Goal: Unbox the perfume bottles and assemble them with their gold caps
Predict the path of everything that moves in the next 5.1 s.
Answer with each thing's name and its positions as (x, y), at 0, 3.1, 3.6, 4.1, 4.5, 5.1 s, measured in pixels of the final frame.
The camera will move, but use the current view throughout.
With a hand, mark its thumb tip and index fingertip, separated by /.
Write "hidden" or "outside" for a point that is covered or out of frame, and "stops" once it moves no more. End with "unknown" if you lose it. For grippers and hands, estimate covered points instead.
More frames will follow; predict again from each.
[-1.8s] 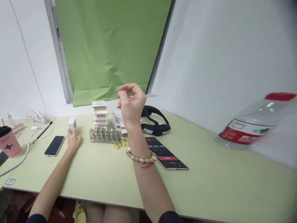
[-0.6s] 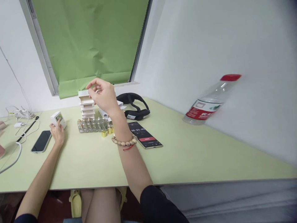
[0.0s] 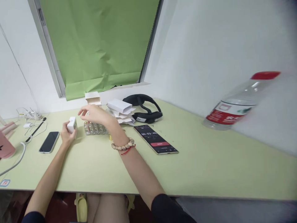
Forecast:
small white perfume box: (72, 125) (78, 133) (78, 133) (79, 134) (82, 135) (81, 131)
left hand: (74, 129)/(69, 123) (70, 125)/(76, 127) unknown
right hand: (82, 118)/(78, 116) (85, 122)/(74, 124) (77, 121)/(78, 125) (81, 130)/(80, 129) (83, 132)/(84, 131) (82, 130)/(84, 129)

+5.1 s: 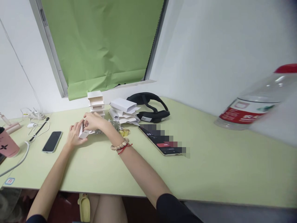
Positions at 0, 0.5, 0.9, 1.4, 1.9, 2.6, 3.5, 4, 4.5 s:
small white perfume box: (84, 131) (83, 130) (81, 129) (81, 129) (79, 128) (69, 129) stops
clear glass perfume bottle: (86, 126) (86, 126) (86, 125) (86, 125) (88, 125) (93, 134) stops
left hand: (87, 138)/(84, 121) (85, 136)/(82, 120) (84, 135)/(80, 119) (83, 134)/(80, 119) (82, 132)/(79, 119) (74, 131)/(74, 122) (96, 137)/(92, 133) (92, 135)/(91, 134) (95, 140)/(92, 135)
right hand: (85, 130)/(86, 129) (88, 121)/(90, 122) (86, 118)/(89, 120) (87, 116)/(88, 118) (89, 117)/(90, 118) (96, 130)/(90, 130) (91, 134)/(88, 129) (90, 134)/(86, 127) (88, 139)/(93, 134)

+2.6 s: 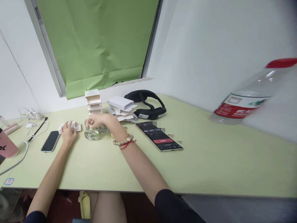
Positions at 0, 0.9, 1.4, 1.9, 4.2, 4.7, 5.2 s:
left hand: (73, 130)/(73, 122) (94, 136)/(90, 131) (90, 134)/(90, 132) (93, 138)/(90, 134) (97, 138)/(91, 139) (97, 138)/(89, 139) (97, 137)/(88, 140)
right hand: (94, 128)/(88, 129) (89, 132)/(86, 128) (88, 132)/(84, 125) (86, 137)/(91, 132) (91, 135)/(93, 135) (91, 129)/(92, 131) unknown

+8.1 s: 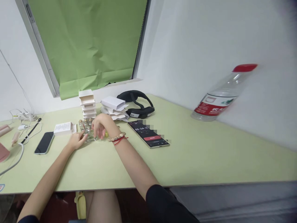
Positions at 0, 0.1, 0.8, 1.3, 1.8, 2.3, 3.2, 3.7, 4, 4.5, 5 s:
clear glass perfume bottle: (89, 136) (89, 136) (89, 136) (90, 135) (90, 134) (85, 138) (82, 136) (80, 134) (78, 134) (76, 130) (76, 128)
left hand: (87, 134)/(83, 140) (87, 134)/(83, 139) (88, 134)/(84, 140) (90, 138)/(86, 135) (89, 136)/(86, 133) (79, 138)/(76, 138) (78, 136)/(73, 139) (80, 138)/(73, 140) (80, 138)/(74, 140) (79, 133)/(75, 134) (77, 132)/(74, 132)

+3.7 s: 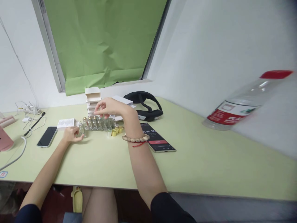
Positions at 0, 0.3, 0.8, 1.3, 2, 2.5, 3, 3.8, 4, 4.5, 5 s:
clear glass perfume bottle: (83, 130) (81, 130) (79, 126) stops
left hand: (82, 134)/(76, 136) (82, 134)/(76, 136) (82, 129)/(78, 130) (80, 128)/(77, 128) (74, 124)/(73, 129) (71, 124)/(72, 125) (73, 126)/(74, 126) (76, 127)/(76, 126) (74, 127)/(74, 123) (75, 125)/(69, 121) (75, 125)/(69, 123)
right hand: (93, 115)/(94, 116) (91, 115)/(92, 116) (111, 125)/(111, 126) (121, 119)/(120, 120) (124, 123)/(124, 124) (124, 127)/(123, 127) (124, 127)/(122, 126) (123, 128)/(121, 125) (124, 127)/(121, 125) (124, 123)/(123, 122) (122, 121)/(121, 121)

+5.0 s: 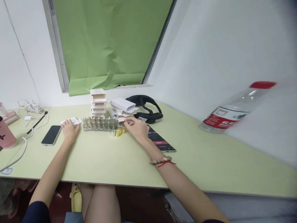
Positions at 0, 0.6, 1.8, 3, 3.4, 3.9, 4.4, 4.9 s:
small white perfume box: (70, 123) (70, 125) (70, 125) (70, 125) (72, 123) (72, 118) (89, 121) (95, 127)
left hand: (78, 124)/(72, 122) (77, 126)/(81, 123) (78, 122)/(78, 120) (85, 125)/(82, 127) (78, 127)/(70, 120) (75, 123)/(66, 115) (89, 128)/(82, 116) (96, 132)/(90, 122)
right hand: (126, 122)/(125, 122) (125, 122)/(123, 121) (119, 124)/(117, 123) (116, 125)/(115, 125) (118, 125)/(116, 125) (117, 124)/(116, 125) (109, 128)/(104, 127) (105, 130)/(104, 129)

